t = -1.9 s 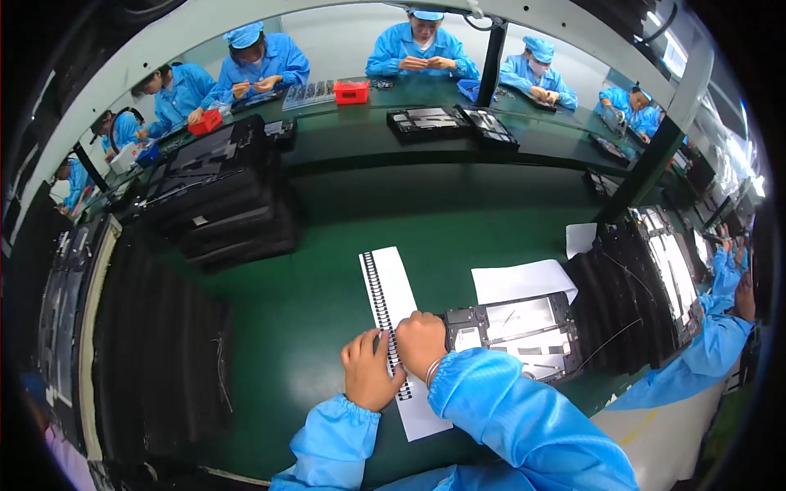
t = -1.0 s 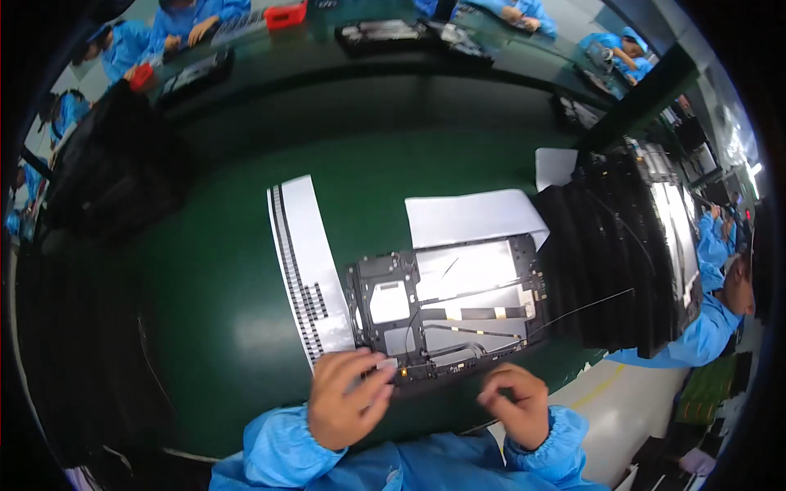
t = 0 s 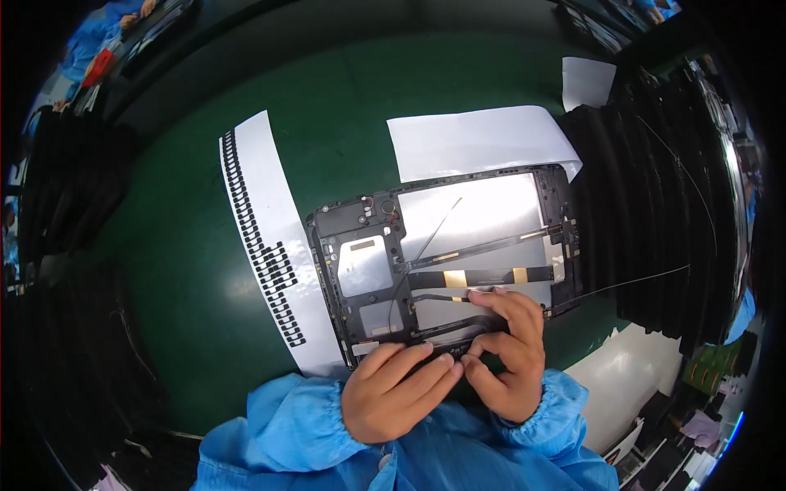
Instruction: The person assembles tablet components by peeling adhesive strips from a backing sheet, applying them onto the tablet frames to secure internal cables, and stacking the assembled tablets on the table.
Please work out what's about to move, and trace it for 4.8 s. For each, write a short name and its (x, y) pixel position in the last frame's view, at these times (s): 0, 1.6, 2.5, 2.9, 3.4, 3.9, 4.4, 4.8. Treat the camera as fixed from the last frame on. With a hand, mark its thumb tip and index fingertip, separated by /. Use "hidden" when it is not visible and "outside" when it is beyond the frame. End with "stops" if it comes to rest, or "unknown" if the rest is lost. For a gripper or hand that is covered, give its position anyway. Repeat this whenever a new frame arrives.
black tablet frame with silver panel: (442, 263) (447, 240) (441, 259) (443, 260) (442, 260) (446, 253) (455, 259) (325, 274)
left hand: (428, 384)/(444, 365) (296, 289)/(267, 253) (455, 376)/(479, 350) (454, 373)/(479, 350) (489, 368)/(509, 344) (494, 367)/(509, 336) (374, 338)/(324, 281) (276, 355)/(208, 308)
right hand: (471, 358)/(479, 353) (276, 252)/(289, 239) (545, 332)/(548, 330) unknown

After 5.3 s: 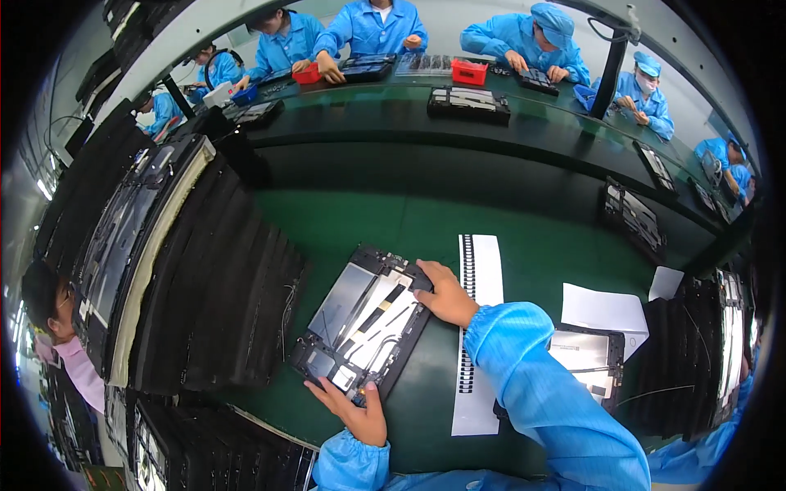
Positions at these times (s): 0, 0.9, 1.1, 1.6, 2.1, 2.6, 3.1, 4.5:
black tablet frame with silver panel: (571, 368) (571, 368) (571, 368) (542, 374) (541, 374) (546, 372) (552, 370) (591, 366)
left hand: (370, 387)/(316, 376) (473, 378)/(465, 341) (469, 374)/(465, 340) (514, 428)/(531, 417) (509, 431)/(528, 417) (516, 431)/(533, 420) (513, 432)/(533, 422) (461, 365)/(459, 334)
right hand: (415, 295)/(419, 261) (471, 335)/(479, 335) (467, 330)/(473, 330) (569, 429)/(571, 426) (545, 428)/(548, 426) (548, 429)/(553, 425) (547, 429)/(552, 420) (489, 330)/(492, 334)

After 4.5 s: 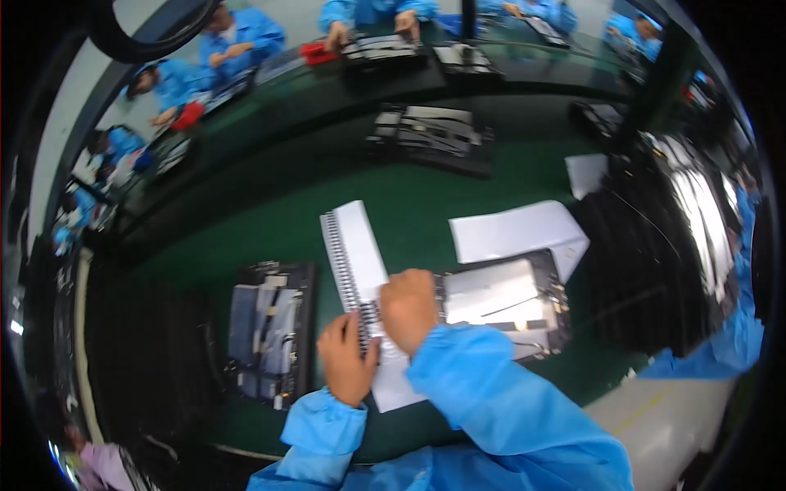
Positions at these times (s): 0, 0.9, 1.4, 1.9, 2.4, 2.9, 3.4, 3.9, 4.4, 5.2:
black tablet frame with silver panel: (494, 309) (494, 309) (494, 309) (491, 311) (490, 308) (489, 308) (489, 309) (490, 309) (484, 314) (269, 347)
left hand: (374, 343)/(356, 313) (377, 356)/(363, 327) (455, 443)/(458, 420) (497, 391)/(514, 369) (494, 392)/(511, 370) (511, 390)/(525, 370) (506, 388)/(525, 370) (509, 388)/(526, 369) (422, 377)/(390, 348) (310, 410)/(273, 421)
right hand: (382, 300)/(388, 302) (453, 384)/(460, 378) (461, 435)/(467, 427) (553, 359)/(554, 358) (541, 364)/(543, 365) (542, 366)/(543, 364) (545, 372)/(545, 363) (544, 366)/(547, 365) (549, 340)/(561, 316) (299, 275)/(297, 262)

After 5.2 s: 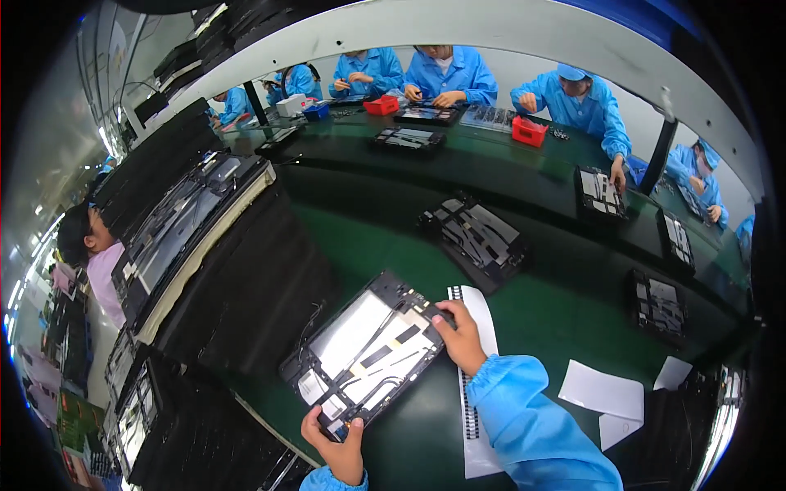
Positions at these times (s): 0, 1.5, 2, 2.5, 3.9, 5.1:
black tablet frame with silver panel: (368, 356) (360, 337) stops
black tablet frame with silver panel: (476, 239) (439, 233) (455, 243) (547, 420) (546, 424) (541, 417)
left hand: (353, 422)/(313, 409) (403, 225)/(397, 213) (414, 225)/(392, 216) (483, 465)/(478, 404) (488, 421)/(505, 407) (487, 473)/(508, 468)
right hand: (433, 319)/(437, 307) (500, 255)/(508, 252) (502, 241)/(528, 235) (592, 442)/(614, 421) (551, 478)/(552, 479) (531, 477)/(537, 473)

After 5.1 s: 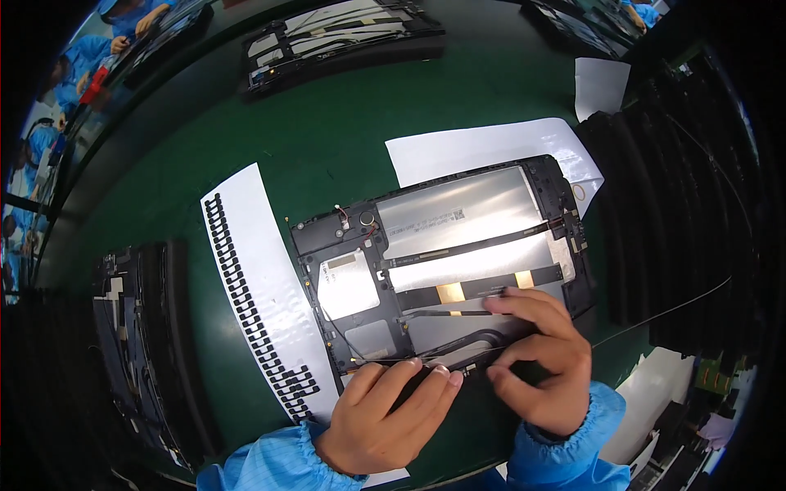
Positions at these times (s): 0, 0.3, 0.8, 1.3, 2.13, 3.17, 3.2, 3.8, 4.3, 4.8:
black tablet frame with silver panel: (442, 273) (439, 271) (439, 273) (449, 285) (442, 271) (470, 260) (471, 259) (460, 270) (463, 274) (144, 372)
left hand: (427, 403)/(450, 385) (431, 403)/(451, 381) (435, 407)/(454, 384) (308, 391)/(282, 353) (450, 414)/(477, 375) (523, 385)/(541, 349) (523, 385)/(541, 349) (515, 375)/(531, 352) (382, 370)/(331, 330) (209, 458)/(175, 456)
right hand: (499, 375)/(505, 369) (482, 385)/(485, 372) (487, 380)/(490, 372) (321, 397)/(328, 390) (571, 334)/(575, 333) (561, 345)/(568, 335) (562, 346)/(569, 335) (552, 333)/(556, 329) (567, 306)/(581, 262) (157, 287)/(147, 247)

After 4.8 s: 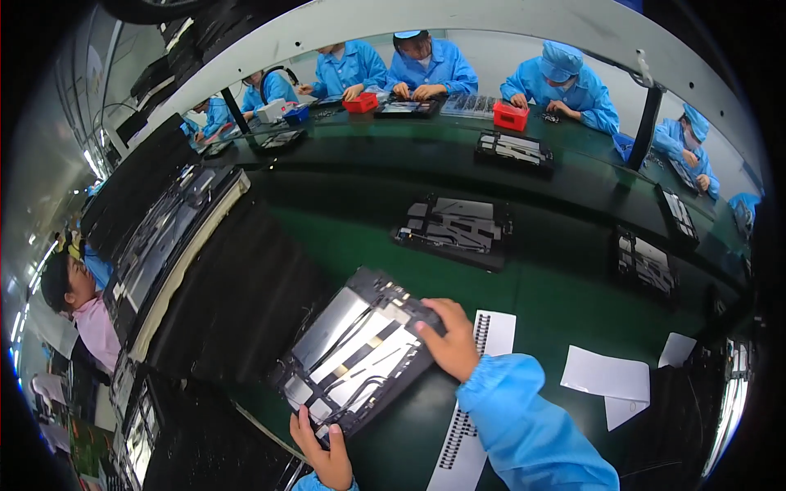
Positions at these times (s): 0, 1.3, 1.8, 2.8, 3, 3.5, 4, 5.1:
black tablet frame with silver panel: (452, 228) (535, 243) (540, 435) (530, 428) stops
left hand: (336, 428)/(301, 408) (490, 262)/(453, 187) (458, 448)/(466, 409) (466, 485)/(475, 474) (471, 482)/(480, 475) (487, 439)/(509, 426) (470, 486)/(485, 482) (481, 487)/(500, 481)
right hand: (417, 327)/(425, 303) (626, 268)/(623, 252) (588, 453)/(598, 442) outside outside (515, 488)/(520, 488) stops

